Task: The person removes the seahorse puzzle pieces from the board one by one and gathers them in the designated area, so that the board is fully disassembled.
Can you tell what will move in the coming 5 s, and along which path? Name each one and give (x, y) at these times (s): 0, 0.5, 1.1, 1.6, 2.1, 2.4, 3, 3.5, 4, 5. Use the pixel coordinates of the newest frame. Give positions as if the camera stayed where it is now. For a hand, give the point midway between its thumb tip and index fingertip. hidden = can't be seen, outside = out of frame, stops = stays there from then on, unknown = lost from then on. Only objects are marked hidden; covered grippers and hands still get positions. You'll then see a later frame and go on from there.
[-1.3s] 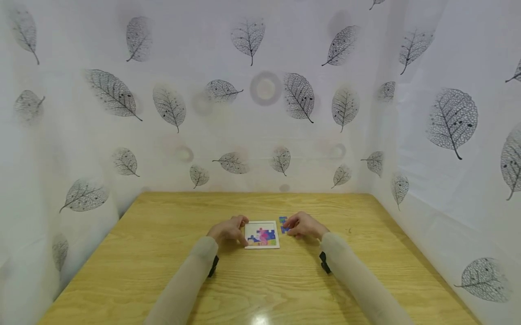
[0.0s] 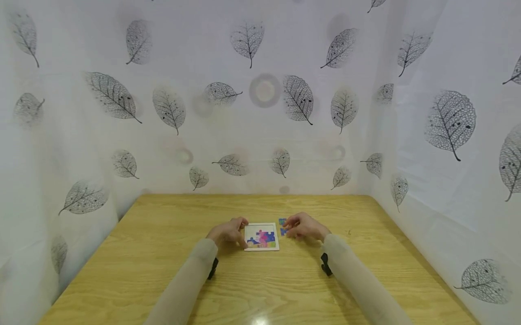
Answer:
pink puzzle piece: (263, 237) (263, 237) (263, 237) (262, 235) (263, 235) (263, 234) (264, 231) (269, 227) (279, 225) (296, 228)
right hand: (285, 231) (272, 233) (263, 233) (261, 235) (261, 236) (262, 235) (263, 230) (268, 223) (278, 220) (295, 225)

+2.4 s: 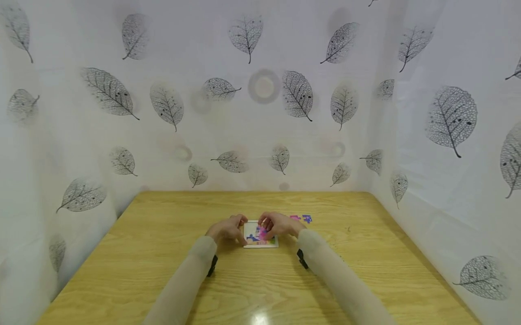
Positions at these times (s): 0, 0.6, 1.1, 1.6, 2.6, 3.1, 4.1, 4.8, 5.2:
pink puzzle piece: (262, 231) (263, 228) (268, 225) (279, 222) (296, 226) (297, 228) stops
right hand: (261, 233) (263, 228) (267, 220) (277, 217) (294, 222) (296, 226) stops

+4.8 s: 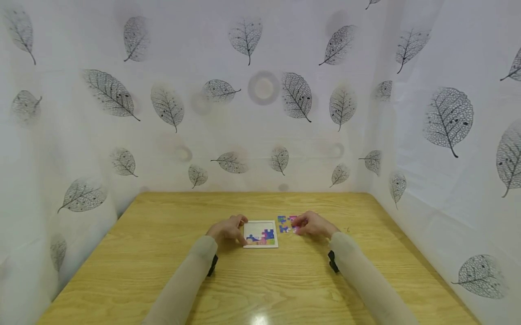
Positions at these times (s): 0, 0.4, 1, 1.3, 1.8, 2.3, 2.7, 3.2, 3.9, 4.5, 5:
right hand: (294, 230) (294, 228) (284, 230) (275, 233) (266, 236) (265, 237) (265, 236) (265, 237) (265, 237) (264, 232) (272, 228)

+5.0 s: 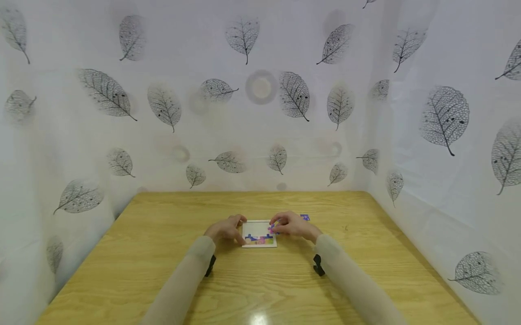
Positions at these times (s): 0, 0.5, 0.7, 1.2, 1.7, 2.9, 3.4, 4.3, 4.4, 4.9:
dark blue and purple puzzle piece: (272, 228) (282, 224) (284, 224) (293, 225) (303, 224) (306, 226) (308, 227) (307, 228) (308, 228) hidden
right hand: (270, 227) (280, 224) (282, 224) (291, 225) (300, 223) (306, 226) (306, 227) (306, 227) (306, 227) (297, 225)

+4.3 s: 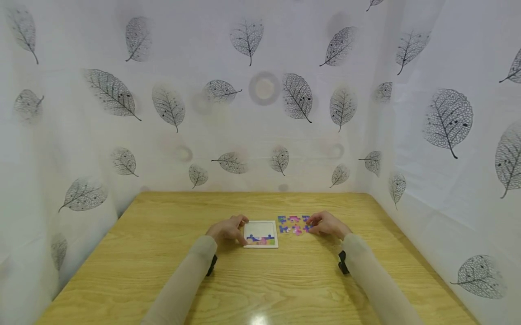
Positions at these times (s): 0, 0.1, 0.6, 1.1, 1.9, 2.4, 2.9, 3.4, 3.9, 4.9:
blue and peach corner puzzle piece: (251, 240) (251, 240) (251, 240) (251, 240) (251, 240) (251, 240) (252, 240) (251, 240) (252, 238) (271, 229)
right hand: (308, 229) (308, 228) (299, 226) (283, 230) (256, 238) (253, 239) (253, 240) (253, 240) (253, 236) (269, 224)

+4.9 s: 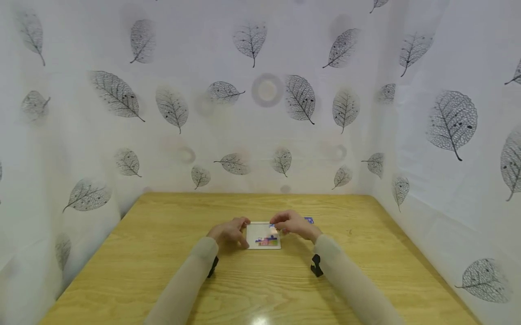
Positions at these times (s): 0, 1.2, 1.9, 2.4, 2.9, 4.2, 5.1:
blue and peach corner puzzle piece: (274, 230) (288, 241) (288, 241) (289, 241) (289, 241) hidden hidden
right hand: (272, 225) (287, 238) (287, 239) (286, 242) (286, 242) (275, 242) (260, 244)

